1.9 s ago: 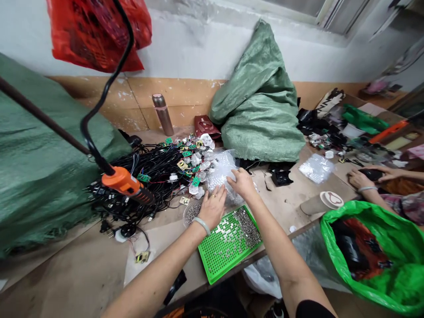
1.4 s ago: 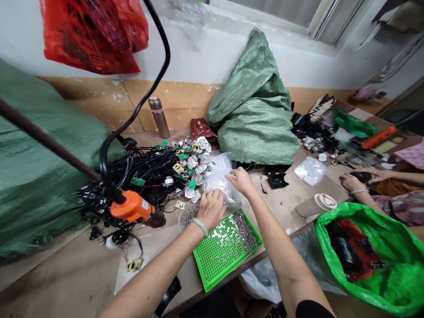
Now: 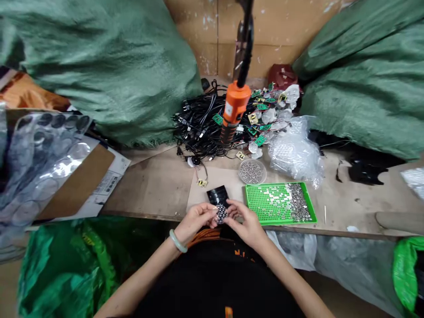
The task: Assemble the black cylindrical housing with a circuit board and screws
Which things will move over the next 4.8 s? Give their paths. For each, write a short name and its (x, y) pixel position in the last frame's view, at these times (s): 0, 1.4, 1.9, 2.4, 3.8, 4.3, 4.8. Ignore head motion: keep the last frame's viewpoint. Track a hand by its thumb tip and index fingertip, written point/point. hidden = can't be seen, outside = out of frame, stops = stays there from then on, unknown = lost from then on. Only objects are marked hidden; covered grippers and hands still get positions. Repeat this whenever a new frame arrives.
black cylindrical housing: (217, 198) (219, 204) (220, 206) stops
clear round plastic lens: (222, 212) (234, 196) (222, 192) stops
left hand: (220, 211)/(219, 214) (211, 201)/(209, 202) (212, 204)/(210, 206) stops
right hand: (225, 220)/(223, 207) (239, 199)/(236, 200) (226, 194)/(222, 193) stops

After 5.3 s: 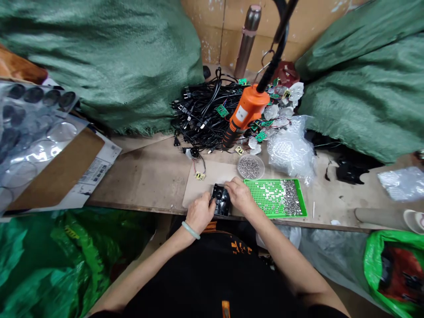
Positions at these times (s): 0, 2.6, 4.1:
left hand: (213, 200)/(210, 202) (218, 183)/(219, 181) (213, 188)/(218, 183)

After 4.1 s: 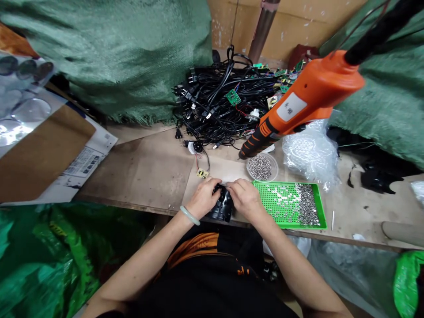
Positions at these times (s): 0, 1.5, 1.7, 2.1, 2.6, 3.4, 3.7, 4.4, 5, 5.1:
left hand: (217, 189)/(223, 183) (223, 190)/(228, 185) (224, 187)/(227, 187) (224, 180)/(227, 181) (226, 184)/(230, 185) (224, 185)/(228, 183) (216, 198)/(216, 180) (214, 194)/(219, 183) stops
right hand: (229, 188)/(225, 187) (229, 195)/(228, 186) (227, 196)/(233, 181) (228, 197)/(232, 183) (227, 197)/(232, 184) (227, 199)/(233, 185) (234, 198)/(236, 186) (230, 187)/(224, 186) (230, 189)/(225, 179) (230, 192)/(229, 178)

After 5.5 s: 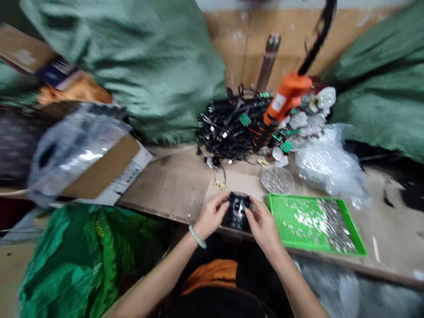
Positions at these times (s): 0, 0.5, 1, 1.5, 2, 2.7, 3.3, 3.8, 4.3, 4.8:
wired module with circuit board and power cord: (213, 163) (212, 160) (195, 176) (215, 205) (231, 212) (239, 211) (233, 214) (209, 210) (225, 218) (235, 220)
left hand: (226, 203)/(230, 194) (213, 165)/(210, 155) (199, 180)/(194, 169) (219, 215)/(217, 197) (210, 158)/(217, 158) (187, 179)/(187, 179) (225, 220)/(228, 203) (204, 216)/(201, 199) (222, 225)/(217, 211) (232, 228)/(226, 215)
right hand: (246, 207)/(246, 196) (251, 210)/(248, 199) (249, 212)/(245, 204) (221, 219)/(219, 196) (228, 221)/(238, 191) (237, 221)/(248, 196) (237, 219)/(239, 199) (227, 223)/(235, 213) (237, 233)/(236, 232) (240, 230)/(242, 226)

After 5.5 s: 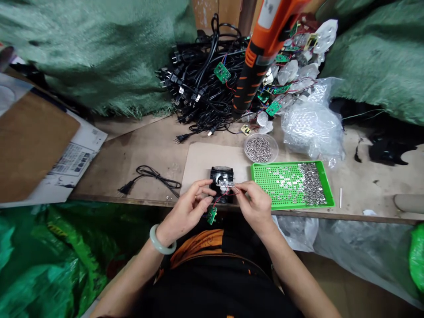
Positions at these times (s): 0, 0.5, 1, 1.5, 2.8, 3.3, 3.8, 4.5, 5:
left hand: (210, 198)/(212, 183) (206, 193)/(207, 189) (211, 184)/(214, 187) (210, 184)/(213, 186) (212, 183)/(214, 186) (209, 183)/(212, 187) (207, 182)/(211, 182) (210, 183)/(215, 189) (211, 180)/(215, 179)

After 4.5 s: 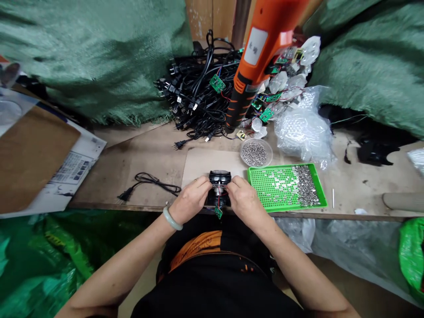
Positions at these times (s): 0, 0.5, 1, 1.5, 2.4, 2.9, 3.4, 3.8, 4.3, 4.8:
left hand: (208, 188)/(213, 194) (209, 185)/(212, 183) (211, 184)/(213, 182) (213, 184)/(215, 181) (211, 186)/(217, 185) (213, 187)/(221, 185) (212, 186)/(220, 185) (215, 185)/(216, 187) (220, 182)/(217, 189) (215, 180)/(208, 186)
right hand: (229, 187)/(225, 193) (230, 187)/(227, 188) (233, 186)/(230, 184) (234, 185)/(231, 182) (232, 189)/(227, 190) (235, 189)/(230, 194) (236, 192)/(229, 193) (233, 191)/(227, 191) (236, 192)/(229, 193) (234, 189)/(228, 184)

